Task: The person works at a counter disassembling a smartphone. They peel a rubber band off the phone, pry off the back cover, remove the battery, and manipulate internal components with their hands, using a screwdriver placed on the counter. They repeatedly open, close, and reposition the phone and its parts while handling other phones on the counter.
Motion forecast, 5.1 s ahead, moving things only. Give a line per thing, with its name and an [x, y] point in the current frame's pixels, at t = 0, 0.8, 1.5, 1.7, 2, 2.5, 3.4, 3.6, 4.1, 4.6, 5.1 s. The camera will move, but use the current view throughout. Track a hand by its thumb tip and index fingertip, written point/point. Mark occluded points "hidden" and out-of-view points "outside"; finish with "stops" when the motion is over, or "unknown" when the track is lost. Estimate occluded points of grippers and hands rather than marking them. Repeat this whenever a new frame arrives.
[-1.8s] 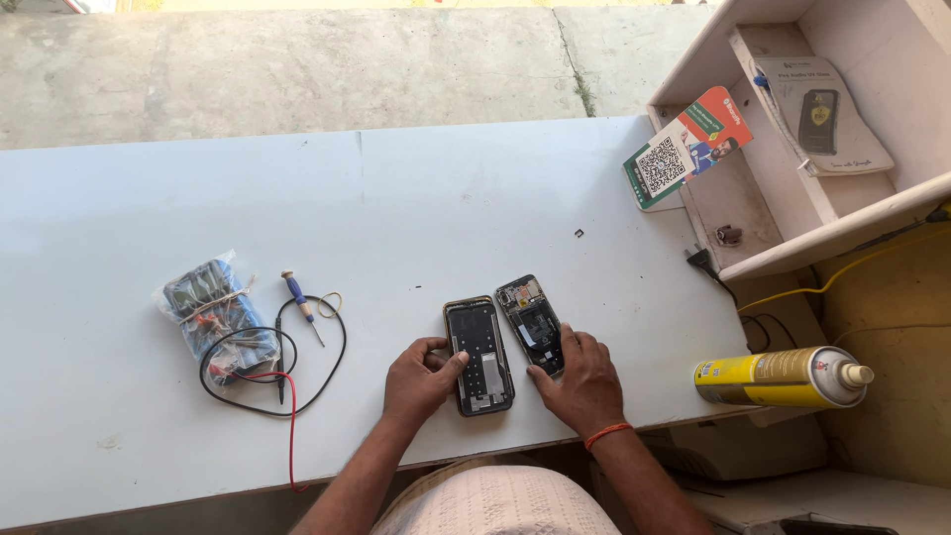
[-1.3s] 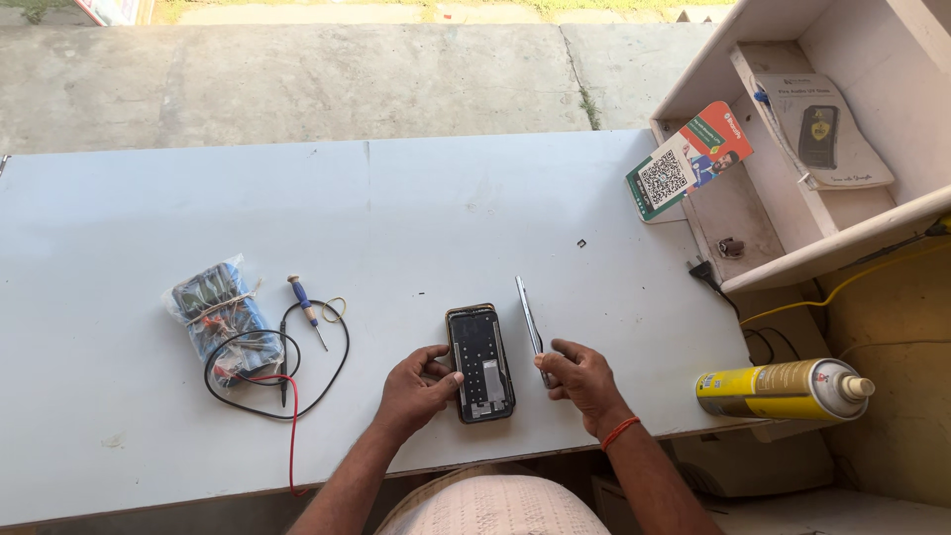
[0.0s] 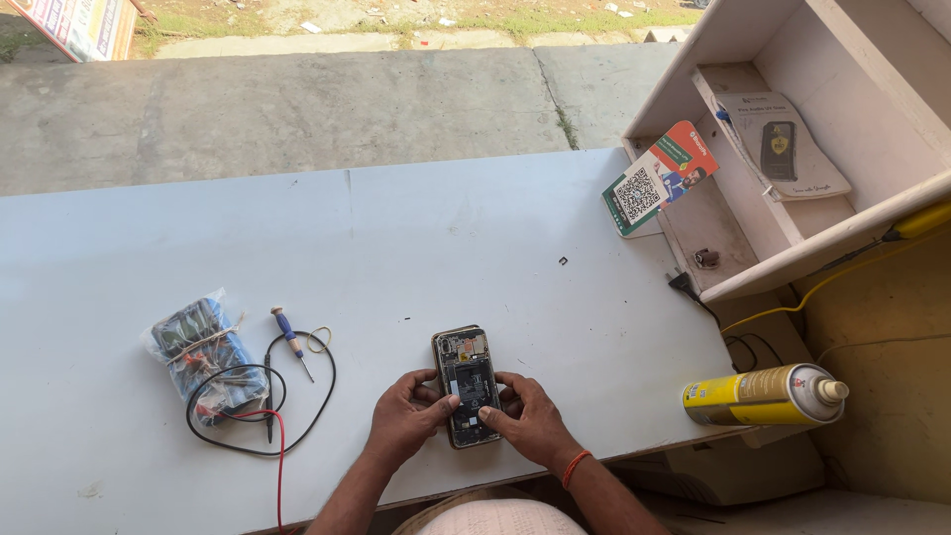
opened phone with gold-edged case: [462, 383] [465, 384] [467, 384] [469, 385] [469, 385] [468, 385] [464, 378] [446, 377] [438, 384] [460, 373] [479, 369]
phone chassis with circuit board: [470, 386] [471, 387] [473, 387] [474, 388] [475, 388] [471, 386] [443, 380] [431, 384] [407, 391] [430, 381] [415, 389]
black perforated phone midframe: hidden hidden hidden hidden hidden hidden [455, 381] [437, 381] [416, 389] [443, 379] [458, 382]
left hand: [455, 398]/[435, 374] [455, 398]/[435, 374] [458, 399]/[436, 376] [461, 400]/[439, 375] [461, 401]/[438, 374] [460, 397]/[444, 373] [471, 376]/[437, 375] [459, 378]/[449, 380] [433, 384]/[439, 383] [460, 376]/[441, 377] [436, 388]/[438, 383]
right hand: [483, 411]/[497, 378] [490, 404]/[496, 379] [501, 397]/[496, 380] [501, 397]/[496, 380] [502, 399]/[496, 381] [492, 408]/[495, 378] [473, 389]/[470, 360] [456, 410]/[459, 364] [499, 387]/[484, 382] [464, 409]/[470, 388] [475, 397]/[484, 381]

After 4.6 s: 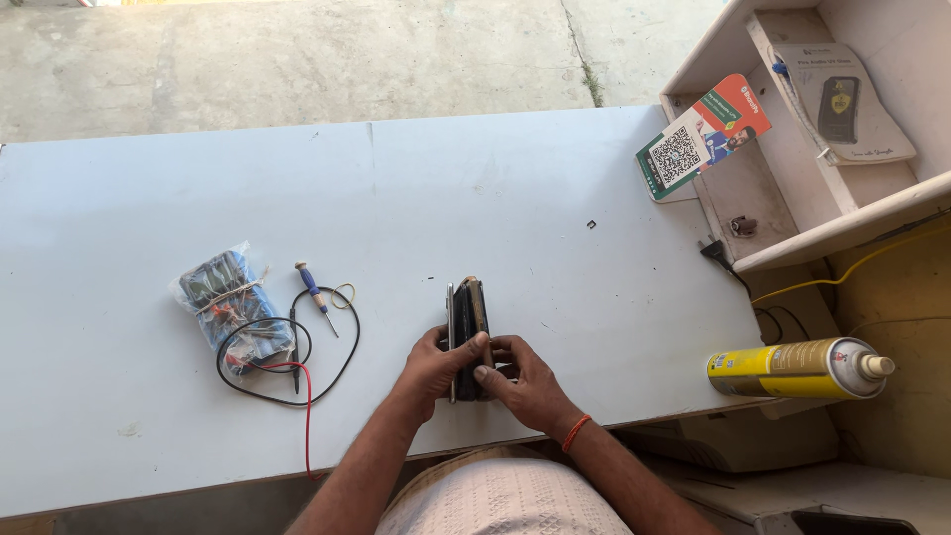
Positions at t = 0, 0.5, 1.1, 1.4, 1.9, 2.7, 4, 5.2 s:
opened phone with gold-edged case: [480, 334] [499, 331] [504, 328] [509, 327] [500, 330] [468, 342] [484, 342] [470, 376]
phone chassis with circuit board: [450, 342] [436, 348] [438, 340] [486, 338] [486, 336] [452, 350] [470, 349] [462, 382]
black perforated phone midframe: [464, 340] [477, 344] [495, 335] [505, 333] [488, 338] [459, 347] hidden hidden
left hand: [481, 337]/[460, 338] [457, 349]/[457, 343] [425, 323]/[445, 341] [475, 314]/[483, 339] [511, 338]/[444, 314] [491, 342]/[458, 321] [500, 327]/[445, 312] [462, 336]/[453, 313]
right hand: [484, 370]/[490, 350] [495, 359]/[503, 344] [514, 347]/[508, 343] [520, 332]/[505, 344] [519, 342]/[502, 342] [471, 413]/[479, 345] [489, 387]/[503, 381] [490, 408]/[507, 378]

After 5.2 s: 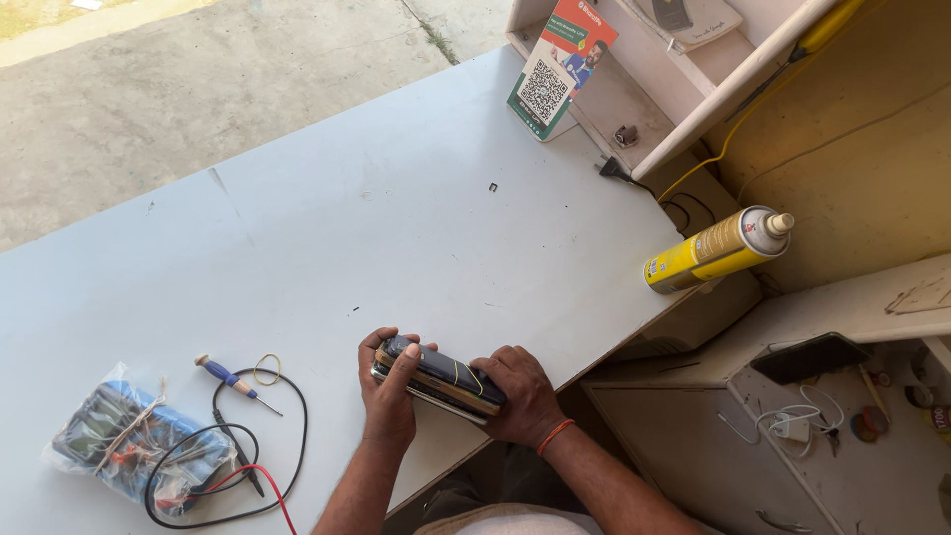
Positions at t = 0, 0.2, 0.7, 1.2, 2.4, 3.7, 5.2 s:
opened phone with gold-edged case: [438, 383] [439, 381] [430, 377] [449, 375] [474, 352] [474, 357] [470, 343]
phone chassis with circuit board: [432, 394] [430, 393] [422, 387] [440, 387] [470, 363] [469, 368] [464, 354]
left hand: [413, 350]/[395, 330] [412, 348]/[394, 329] [404, 342]/[388, 327] [420, 341]/[409, 333] [431, 322]/[429, 323] [440, 328]/[426, 326] [435, 314]/[425, 319]
right hand: [469, 403]/[474, 369] [468, 400]/[473, 368] [461, 403]/[465, 372] [471, 398]/[475, 372] [491, 388]/[489, 353] [488, 385]/[489, 352] [483, 381]/[483, 317]

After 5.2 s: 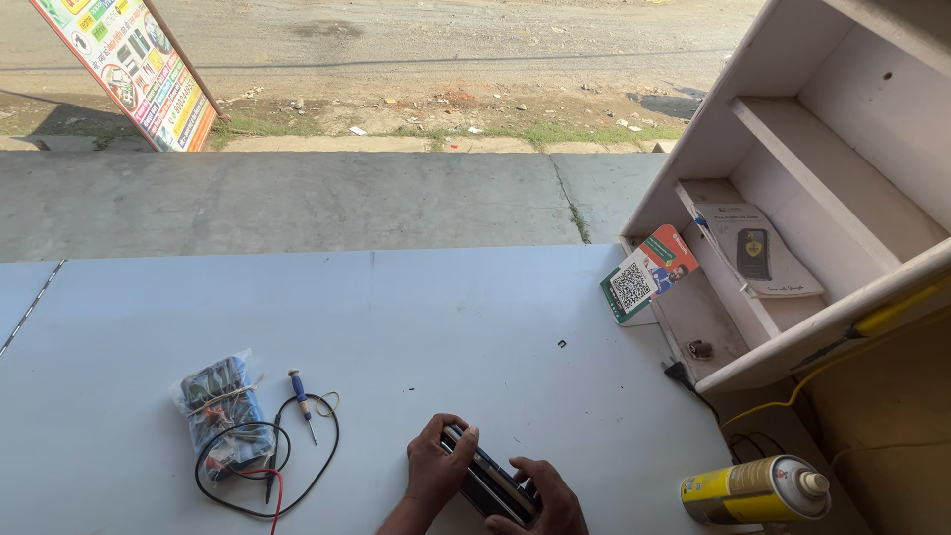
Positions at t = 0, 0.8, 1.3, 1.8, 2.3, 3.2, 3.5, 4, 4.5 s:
opened phone with gold-edged case: [492, 474] [505, 457] [505, 458] [509, 466] [511, 468] [514, 468] [514, 467] [488, 457] [491, 462]
phone chassis with circuit board: [481, 481] [497, 465] [495, 465] [487, 473] [486, 472] [484, 471] [483, 473] [479, 459] [487, 465]
left hand: [473, 430]/[464, 432] [494, 449]/[434, 421] [479, 458]/[490, 450] [516, 480]/[463, 428] [508, 467]/[467, 433] [505, 466]/[468, 432] [503, 465]/[468, 431] [511, 469]/[440, 430] [498, 484]/[450, 430]
right hand: [486, 516]/[514, 455] [501, 470]/[502, 466] [531, 462]/[505, 467] [506, 494]/[504, 495] [503, 506]/[503, 499] [502, 505]/[506, 506] [503, 505]/[506, 505] [512, 480]/[516, 451] [515, 483]/[519, 461]

